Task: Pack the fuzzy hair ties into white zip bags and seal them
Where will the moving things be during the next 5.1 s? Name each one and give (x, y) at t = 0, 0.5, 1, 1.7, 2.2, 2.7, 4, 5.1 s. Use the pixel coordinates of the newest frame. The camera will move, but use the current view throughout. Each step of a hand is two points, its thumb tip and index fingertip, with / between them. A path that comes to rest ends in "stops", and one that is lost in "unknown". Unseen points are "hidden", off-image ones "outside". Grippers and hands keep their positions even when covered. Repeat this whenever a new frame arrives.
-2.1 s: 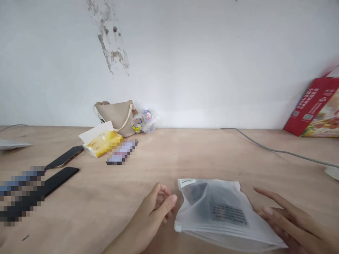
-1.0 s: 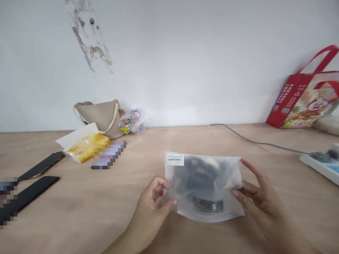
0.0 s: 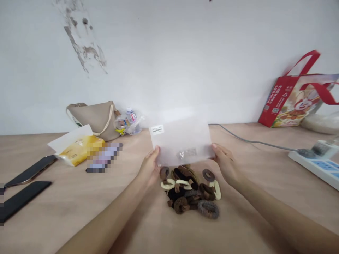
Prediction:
white translucent zip bag: (182, 143) (189, 144) (194, 158) (188, 168) (188, 172) (189, 171) (187, 174) (184, 173)
cream fuzzy hair tie: (217, 189) (217, 189) (237, 235) (240, 241) (240, 241) (240, 241) (183, 171) (181, 169)
cream fuzzy hair tie: hidden hidden (205, 216) (208, 225) (208, 225) (208, 225) (208, 225) (201, 177)
cream fuzzy hair tie: (183, 184) (183, 184) (189, 217) (191, 226) stops
cream fuzzy hair tie: (168, 184) (168, 184) (170, 219) (170, 230) stops
black fuzzy hair tie: hidden hidden (216, 231) (220, 243) stops
black fuzzy hair tie: hidden (176, 195) (179, 239) (178, 251) stops
gray fuzzy hair tie: (165, 173) (166, 186) (168, 203) (165, 212) stops
gray fuzzy hair tie: hidden hidden (195, 225) (198, 238) stops
olive fuzzy hair tie: hidden hidden (208, 208) (211, 214) stops
left hand: (161, 146)/(165, 146) (169, 149)/(174, 149) (172, 167)/(177, 165) (162, 165)/(157, 165) (171, 176)/(172, 178) (176, 171)/(175, 174) (166, 174)/(164, 181) (165, 174)/(165, 179)
right hand: (209, 147)/(202, 147) (189, 166)/(183, 163) (197, 189)/(186, 190) (211, 173)/(217, 173) (203, 175)/(203, 176) (202, 173)/(199, 173) (207, 197)/(200, 194) (207, 177)/(212, 179)

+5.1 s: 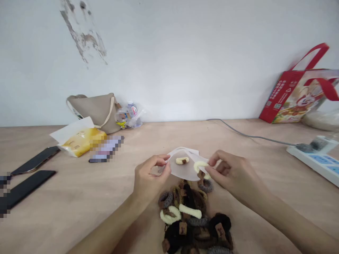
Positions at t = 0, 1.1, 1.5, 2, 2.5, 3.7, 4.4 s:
cream fuzzy hair tie: (201, 168) (186, 163) (185, 163) hidden hidden hidden hidden
cream fuzzy hair tie: (191, 211) (180, 166) (179, 165) hidden hidden hidden hidden
cream fuzzy hair tie: (170, 215) (166, 220) (164, 215) (178, 167) stops
black fuzzy hair tie: hidden hidden hidden (175, 189) (175, 188) (171, 160) (172, 160)
black fuzzy hair tie: (189, 197) (189, 197) (189, 197) (189, 197) hidden (195, 172) (191, 165)
brown fuzzy hair tie: hidden hidden hidden (197, 204) hidden (189, 185) (191, 170)
right hand: (208, 168)/(212, 170) (164, 227)/(166, 224) (169, 220)/(171, 223) (197, 175)/(187, 176) (176, 212)/(169, 197) (203, 180)/(192, 175) (237, 228)/(222, 233)

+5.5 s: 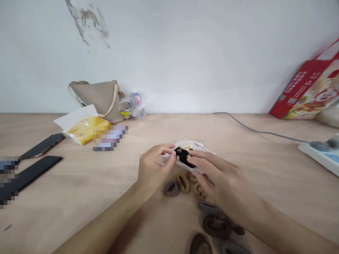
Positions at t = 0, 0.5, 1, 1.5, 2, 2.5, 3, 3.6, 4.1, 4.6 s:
white translucent zip bag: (193, 152) (194, 156) (192, 158) (193, 157) (191, 159) (191, 159) (192, 158) (191, 158) (190, 157) (188, 158)
gray fuzzy hair tie: (171, 189) (170, 198) (182, 149) (184, 146) (181, 148) hidden hidden hidden hidden hidden
gray fuzzy hair tie: (212, 179) (212, 179) (212, 179) (213, 167) (182, 160) (182, 160) (184, 160) (183, 159) (183, 158) hidden
gray fuzzy hair tie: (210, 209) (210, 209) (210, 209) (210, 209) (207, 209) (183, 151) hidden hidden hidden hidden
gray fuzzy hair tie: (234, 248) (234, 248) (234, 248) hidden hidden hidden (217, 225) (182, 148) hidden hidden
olive fuzzy hair tie: (230, 175) (230, 175) (230, 175) (230, 175) (230, 175) (230, 175) (230, 175) (231, 171) (208, 156) (187, 158)
left hand: (173, 153)/(174, 157) (173, 153)/(173, 157) (171, 153)/(172, 157) (171, 153)/(172, 157) (169, 154)/(170, 158) (169, 153)/(170, 158) (170, 152)/(171, 157) (170, 153)/(171, 156) (169, 151)/(170, 156) (167, 150)/(167, 155)
right hand: (201, 173)/(188, 166) (171, 210)/(169, 213) (227, 183)/(219, 183) (220, 178)/(212, 182) (216, 208)/(206, 213) unknown

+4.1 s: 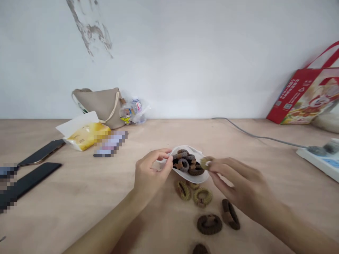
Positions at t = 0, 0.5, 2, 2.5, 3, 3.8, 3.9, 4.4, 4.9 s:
olive fuzzy hair tie: (207, 163) (186, 164) hidden hidden hidden hidden hidden hidden hidden
olive fuzzy hair tie: (202, 197) (201, 195) (186, 165) (188, 163) (192, 166) (194, 173) (193, 173) (195, 174) (196, 175)
olive fuzzy hair tie: (183, 190) (183, 190) (170, 158) (171, 158) hidden hidden hidden hidden hidden
olive fuzzy hair tie: (193, 185) (193, 185) (184, 187) (178, 154) (183, 157) (185, 161) stops
brown fuzzy hair tie: (230, 214) (230, 214) (230, 214) (230, 214) (213, 178) hidden hidden hidden hidden
brown fuzzy hair tie: (210, 224) (210, 224) (210, 224) (210, 224) (210, 224) (214, 228) (216, 220) (188, 167) hidden
right hand: (215, 176)/(208, 177) (208, 205)/(207, 212) (192, 204)/(187, 211) (215, 184)/(205, 182) (219, 189)/(209, 192) (213, 224)/(215, 232) (222, 222)/(217, 229) (202, 200)/(191, 195) (204, 202)/(191, 203)

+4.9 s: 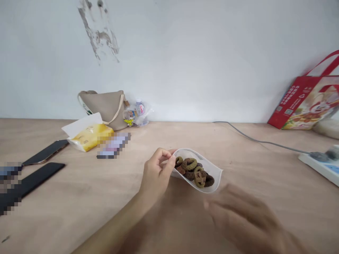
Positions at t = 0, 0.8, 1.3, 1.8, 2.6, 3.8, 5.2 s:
white translucent zip bag: (197, 170) (202, 173) (209, 174) (212, 173) (213, 170) (208, 192) (205, 196)
brown fuzzy hair tie: hidden (197, 159) (204, 160) (208, 161) hidden hidden hidden
left hand: (175, 156)/(171, 164) (178, 149)/(174, 157) (185, 189)/(189, 171) (186, 164)/(187, 161) (178, 160)/(178, 168) (220, 189)/(209, 164) (189, 208)/(176, 173)
right hand: (209, 204)/(197, 205) (235, 183)/(225, 176) (246, 164)/(244, 172) unknown

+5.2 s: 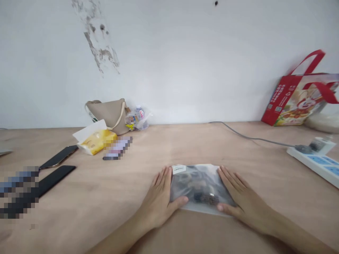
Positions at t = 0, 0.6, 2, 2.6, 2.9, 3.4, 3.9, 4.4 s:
white translucent zip bag: (198, 188) (193, 183) (204, 183) (199, 168) (202, 175) (194, 147) (178, 136) (188, 151)
left hand: (184, 198)/(173, 170) (232, 204)/(231, 215) (177, 161)/(173, 162) (174, 162)/(175, 172) (171, 173)/(175, 178) (168, 150)/(168, 156) (167, 142)/(168, 142) (176, 151)/(179, 151)
right hand: (218, 201)/(219, 172) (226, 199)/(218, 184) (216, 157)/(216, 155) (225, 166)/(222, 173) (226, 180)/(217, 178) (219, 151)/(217, 157) (207, 147)/(200, 149) (198, 163)/(187, 163)

